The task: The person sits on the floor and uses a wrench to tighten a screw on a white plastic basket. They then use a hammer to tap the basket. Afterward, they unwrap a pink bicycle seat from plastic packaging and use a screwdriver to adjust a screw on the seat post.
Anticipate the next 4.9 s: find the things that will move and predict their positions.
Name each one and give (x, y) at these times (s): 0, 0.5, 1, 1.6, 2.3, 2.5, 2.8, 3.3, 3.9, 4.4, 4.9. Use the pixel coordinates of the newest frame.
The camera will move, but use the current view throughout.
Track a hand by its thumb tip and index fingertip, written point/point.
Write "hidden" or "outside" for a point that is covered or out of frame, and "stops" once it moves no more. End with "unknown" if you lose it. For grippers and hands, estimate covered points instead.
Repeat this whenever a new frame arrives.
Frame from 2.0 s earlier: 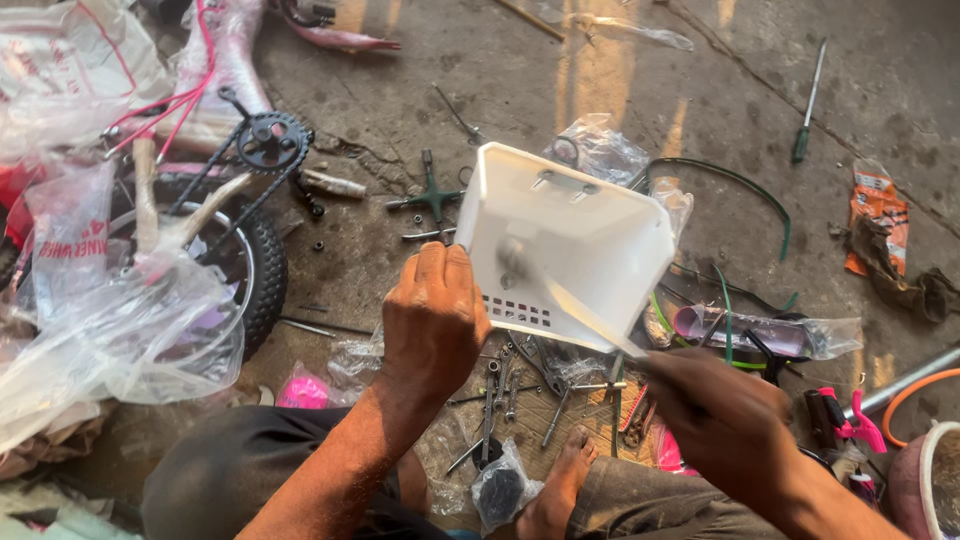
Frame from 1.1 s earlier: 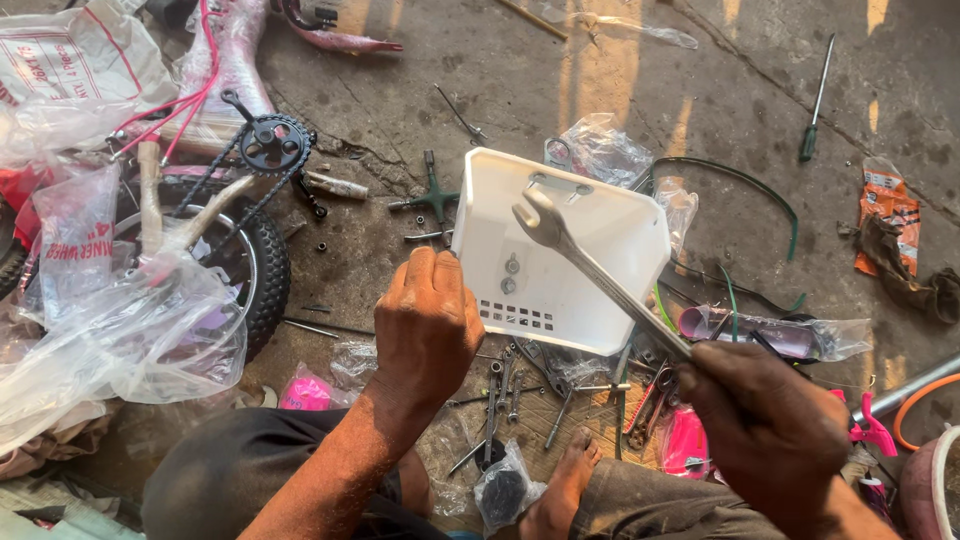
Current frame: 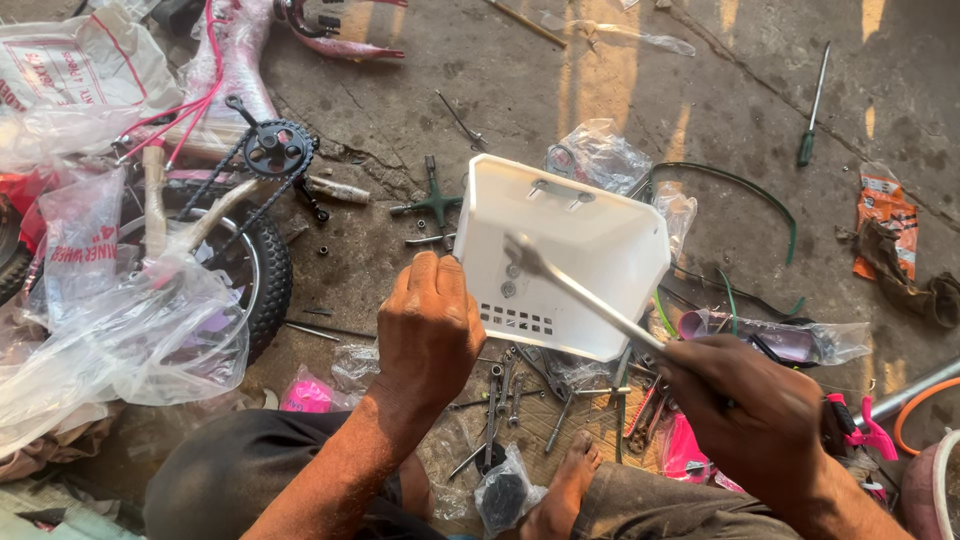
white plastic basket with black bracket: (558, 256) (557, 252) (559, 256) (562, 249) (552, 243) (540, 241) (548, 192) (547, 143) (593, 133) (703, 208) (700, 245)
large open-ended steel wrench: (603, 310) (586, 320) (605, 313) (645, 292) (594, 329) stops
left hand: (460, 289)/(454, 275) (463, 287)/(457, 282) (464, 292)/(455, 281) (467, 281)/(458, 272) (450, 244)/(451, 254) (434, 223)/(425, 242) (420, 220)/(425, 221) (425, 194)/(437, 197) (463, 205)/(472, 204) (551, 238)/(557, 241) (581, 293)/(559, 259)
right hand: (661, 363)/(667, 343) (642, 363)/(637, 344) (658, 353)/(660, 337) (704, 352)/(718, 346) (581, 334)/(580, 328) (564, 369)/(570, 359) (544, 383)/(540, 376) (531, 375)/(530, 369) (575, 265)/(559, 268) (761, 328)/(757, 313) (748, 332)/(746, 320)

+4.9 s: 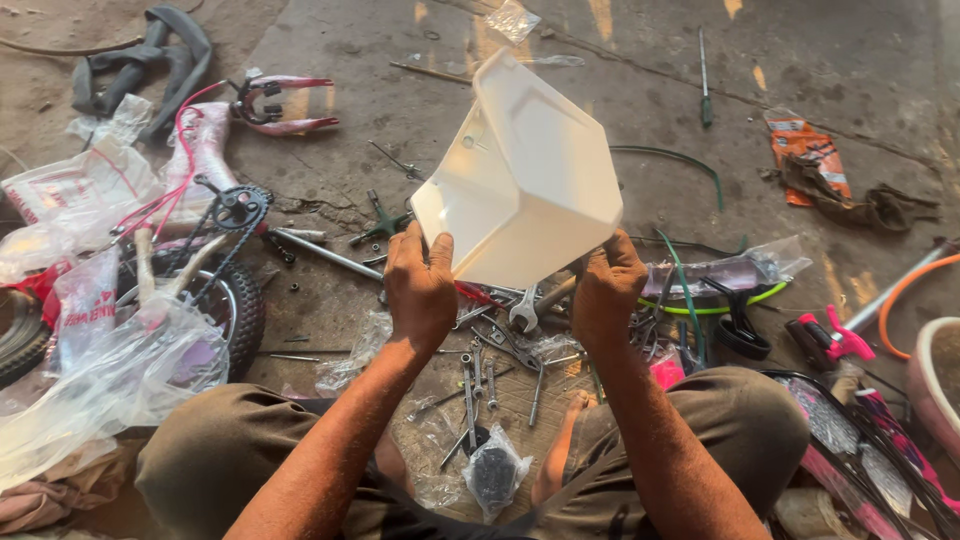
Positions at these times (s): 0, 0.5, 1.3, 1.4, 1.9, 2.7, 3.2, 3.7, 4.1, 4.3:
white plastic basket with black bracket: (518, 177) (523, 221) (492, 213) (496, 212) (499, 198) (498, 193) (503, 199) (493, 201) stops
left hand: (442, 239)/(427, 224) (492, 227)/(480, 218) (464, 206)/(457, 239) (466, 211)/(456, 243) (467, 215)/(460, 238) (464, 217)/(460, 241) (470, 225)/(460, 250) (465, 223)/(451, 253) stops
right hand: (588, 233)/(583, 224) (578, 239)/(572, 238) (548, 261)/(547, 246) (550, 258)/(551, 243) (552, 257)/(556, 243) (568, 251)/(565, 254) (559, 230)/(564, 212) (562, 233)/(558, 217) (562, 228)/(556, 220) (556, 237)/(559, 222)

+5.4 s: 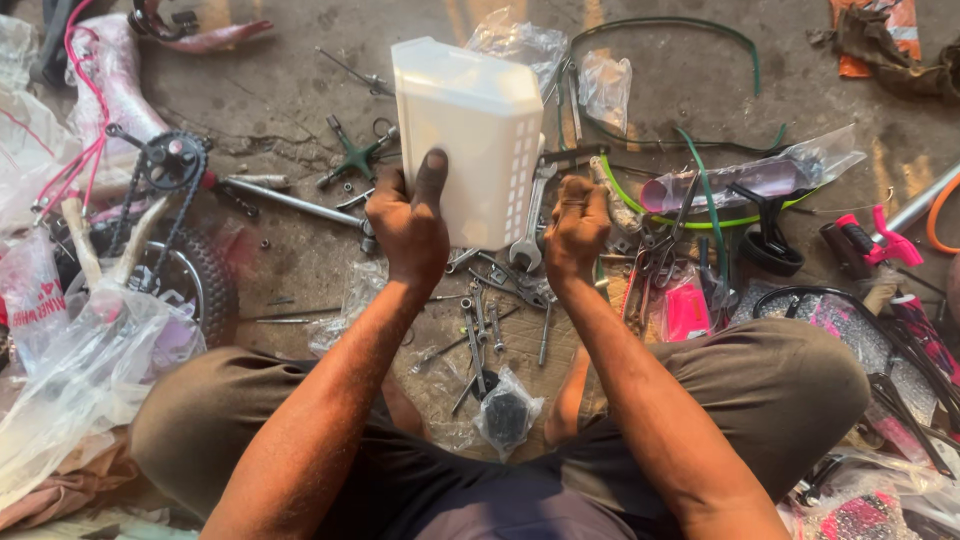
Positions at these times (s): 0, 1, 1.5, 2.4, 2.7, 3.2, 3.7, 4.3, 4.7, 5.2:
white plastic basket with black bracket: (468, 143) (423, 128) (463, 139) (462, 115) (473, 126) (475, 124) (481, 132) (473, 107) (473, 112) (486, 116)
small steel wrench: hidden (570, 182) (563, 180) (568, 174) (563, 179) (564, 176) (564, 181) (526, 208) (532, 176) (562, 174)
left hand: (436, 158)/(435, 184) (360, 131)/(393, 159) (395, 132)/(422, 166) (405, 127)/(418, 170) (422, 132)/(426, 172) (418, 120)/(425, 165) (428, 122)/(432, 169) (432, 127)/(420, 141) (404, 119)/(438, 148) (412, 111)/(437, 154)
right hand: (563, 186)/(555, 188) (584, 192)/(571, 180) (564, 184)/(558, 179) (573, 183)/(558, 191) (571, 178)/(567, 176) (574, 180)/(570, 180) (566, 186)/(561, 192) (539, 201)/(532, 227) (533, 188)/(510, 202) (565, 173)/(550, 192)

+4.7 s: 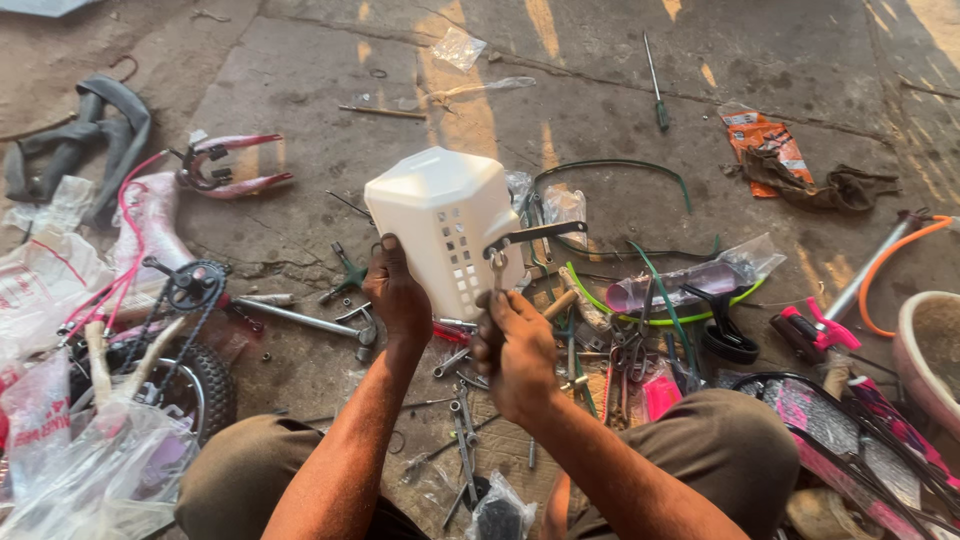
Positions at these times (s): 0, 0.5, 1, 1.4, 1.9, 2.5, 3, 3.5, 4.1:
white plastic basket with black bracket: (446, 229) (456, 233) (453, 237) (442, 228) (502, 335) (501, 353) (476, 342) (472, 333) (469, 331)
small steel wrench: (498, 282) (524, 278) (503, 288) (589, 279) hidden hidden (502, 319) (499, 348) (482, 323)
left hand: (385, 237)/(415, 259) (393, 232)/(415, 265) (394, 235)/(410, 255) (373, 239)/(403, 230) (462, 311)/(465, 262) (495, 330)/(484, 321) (471, 321)/(459, 330) (458, 307)/(458, 318) (465, 315)/(463, 320)
right hand: (499, 291)/(480, 305) (527, 278)/(515, 294) (510, 286)/(497, 310) (545, 266)/(558, 254) (502, 315)/(502, 308) (504, 307)/(502, 297) (513, 330)/(507, 325) (508, 346)/(509, 344) (487, 312)/(494, 312)

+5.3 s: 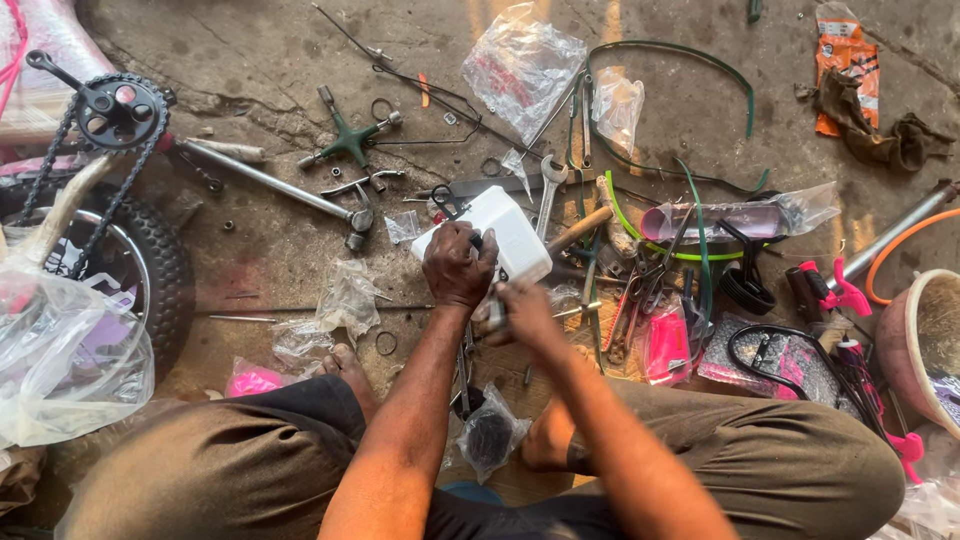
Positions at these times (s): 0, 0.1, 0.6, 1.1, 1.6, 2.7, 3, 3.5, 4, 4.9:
small steel wrench: (497, 297) (489, 310) (521, 264) (521, 276) (495, 320) (515, 262) (514, 263) (511, 265) (508, 274) (501, 290)
right hand: (503, 285)/(493, 296) (497, 291)/(485, 296) (531, 258)/(536, 257) (531, 274)/(528, 278) (507, 304)/(501, 304) (526, 253)/(533, 254) (502, 299)/(492, 302) (529, 258)/(531, 260) (527, 281)/(522, 287) (510, 291)/(504, 290)

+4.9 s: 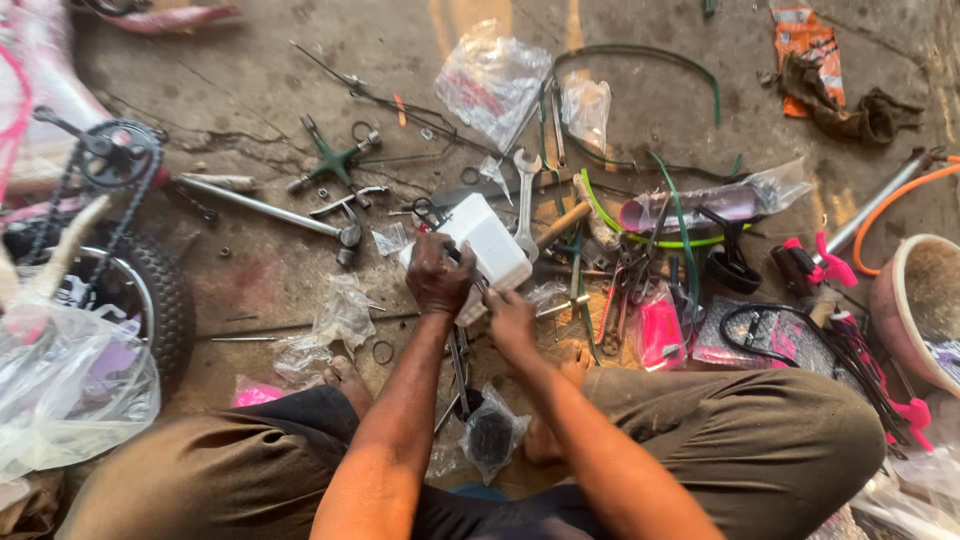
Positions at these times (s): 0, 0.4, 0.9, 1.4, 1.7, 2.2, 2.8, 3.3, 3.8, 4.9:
white plastic basket with black bracket: (474, 255) (467, 255) (460, 249) (466, 244) (474, 244) (436, 229) (512, 254) (528, 254) (522, 311) (525, 210)
small steel wrench: (483, 288) (489, 268) (489, 263) (494, 269) (510, 255) (546, 225) (612, 169) (611, 168) (570, 212) hidden
left hand: (461, 243)/(452, 247) (462, 245)/(450, 247) (463, 237)/(450, 243) (462, 236)/(452, 237) (462, 225)/(447, 229) (509, 219)/(506, 219) (547, 378)/(543, 364) (480, 265)/(510, 209) (516, 266)/(494, 275) (495, 198)/(500, 224)
right hand: (491, 288)/(486, 288) (491, 261)/(502, 259) (493, 253)/(510, 257) (498, 264)/(506, 267) (493, 266)/(502, 269) (579, 213)/(577, 207) (603, 200)/(599, 165) (584, 206)/(583, 200) (553, 227)/(564, 212) (541, 259)/(541, 253)

